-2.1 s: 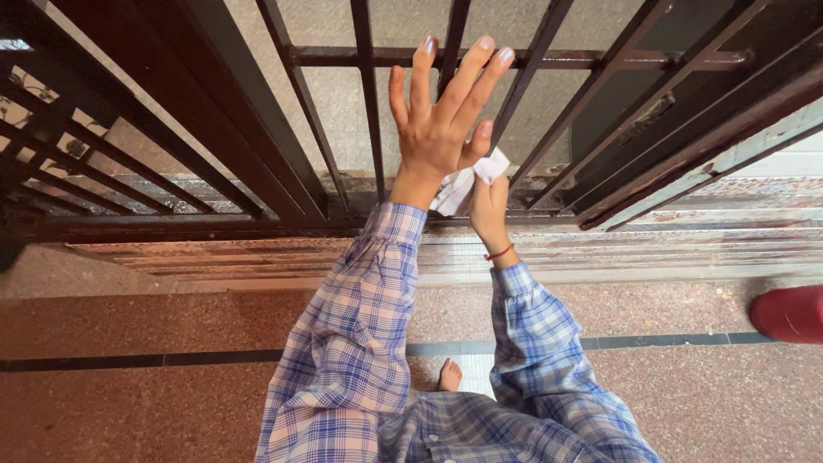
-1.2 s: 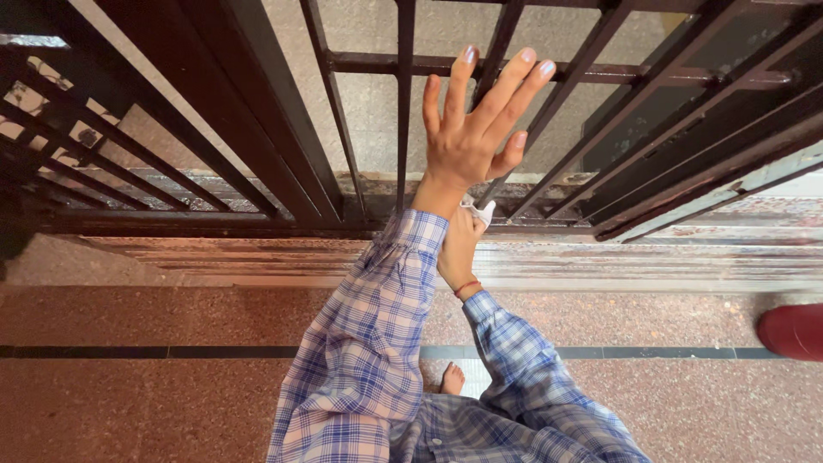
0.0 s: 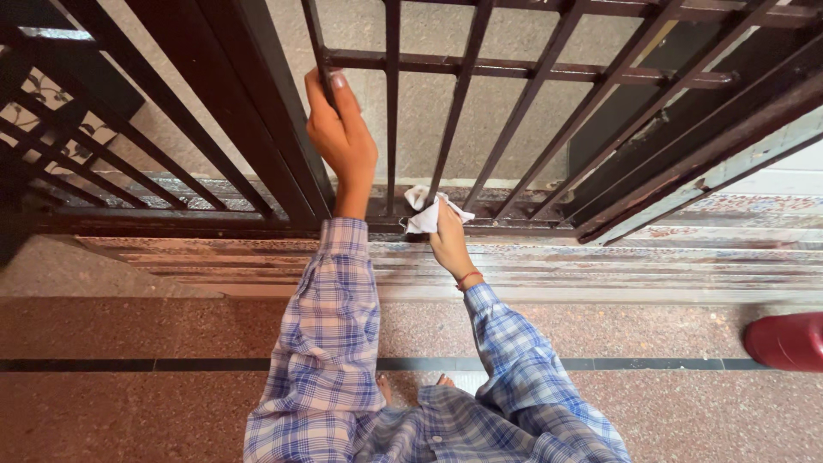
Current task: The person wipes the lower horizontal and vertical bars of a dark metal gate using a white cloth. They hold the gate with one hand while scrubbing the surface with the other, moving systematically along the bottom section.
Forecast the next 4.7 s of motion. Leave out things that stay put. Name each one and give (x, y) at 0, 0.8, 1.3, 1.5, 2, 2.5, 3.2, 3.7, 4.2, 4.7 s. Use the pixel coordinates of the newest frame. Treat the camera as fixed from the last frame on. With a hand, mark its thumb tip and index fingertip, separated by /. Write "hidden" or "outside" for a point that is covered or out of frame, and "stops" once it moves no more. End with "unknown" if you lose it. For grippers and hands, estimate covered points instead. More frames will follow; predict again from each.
white cloth: (428, 211) (434, 116) (428, 135) (422, 161) (415, 197) (411, 208) (426, 117) (419, 159) (416, 200) (415, 189)
right hand: (434, 224)/(430, 195) (446, 109)/(444, 93) (443, 119)/(435, 111) (438, 149)/(430, 141) (428, 195)/(420, 185) (415, 214)/(424, 194) (441, 103)/(447, 79) (428, 157)/(446, 131) (418, 208)/(426, 187) (419, 193)/(419, 182)

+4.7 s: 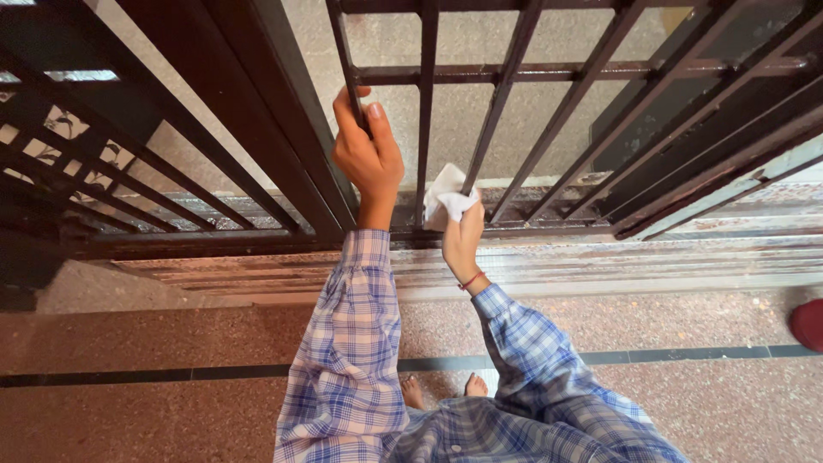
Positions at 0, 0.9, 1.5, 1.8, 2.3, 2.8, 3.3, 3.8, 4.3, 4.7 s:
white cloth: (447, 197) (458, 158) (447, 215) (451, 190) (468, 128) (456, 167) (449, 199) (444, 216) (450, 202) (468, 125)
right hand: (453, 200)/(451, 190) (462, 162)/(471, 138) (453, 220)/(463, 198) (461, 193)/(465, 171) (478, 128)/(471, 114) (462, 168)/(462, 152) (454, 199)/(459, 181) (451, 227)/(458, 198) (457, 204)/(468, 178) (485, 117)/(481, 105)

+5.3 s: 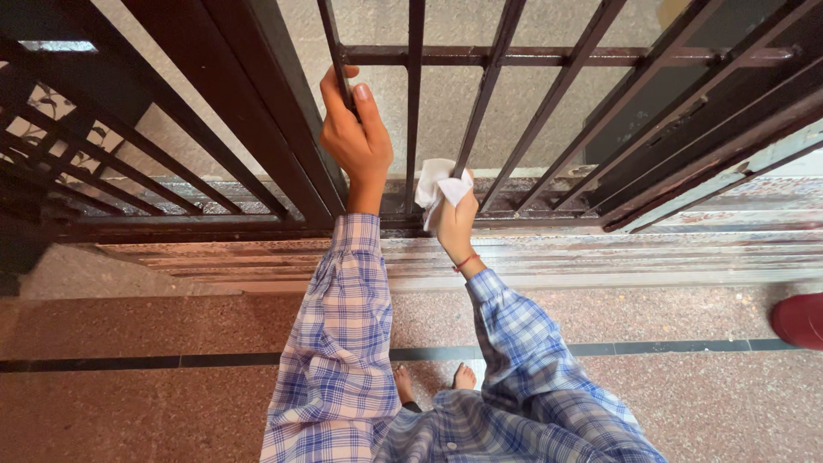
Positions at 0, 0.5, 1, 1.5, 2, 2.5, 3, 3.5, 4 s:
white cloth: (440, 188) (443, 222) (411, 197) (409, 102) (405, 177) (399, 207) (411, 108) (409, 134) (401, 178)
left hand: (357, 85)/(350, 68) (361, 84)/(354, 67) (366, 86)/(354, 68) (382, 98)/(359, 69) (375, 88)/(357, 70) (392, 93)/(359, 70) (384, 100)/(357, 68) (379, 104)/(357, 69) (395, 95)/(366, 97)
right hand: (450, 186)/(447, 175) (441, 234)/(444, 212) (413, 201)/(410, 181) (416, 92)/(408, 82) (403, 168)/(397, 173) (407, 202)/(405, 188) (420, 102)/(407, 103) (410, 132)/(404, 122) (409, 169)/(405, 152)

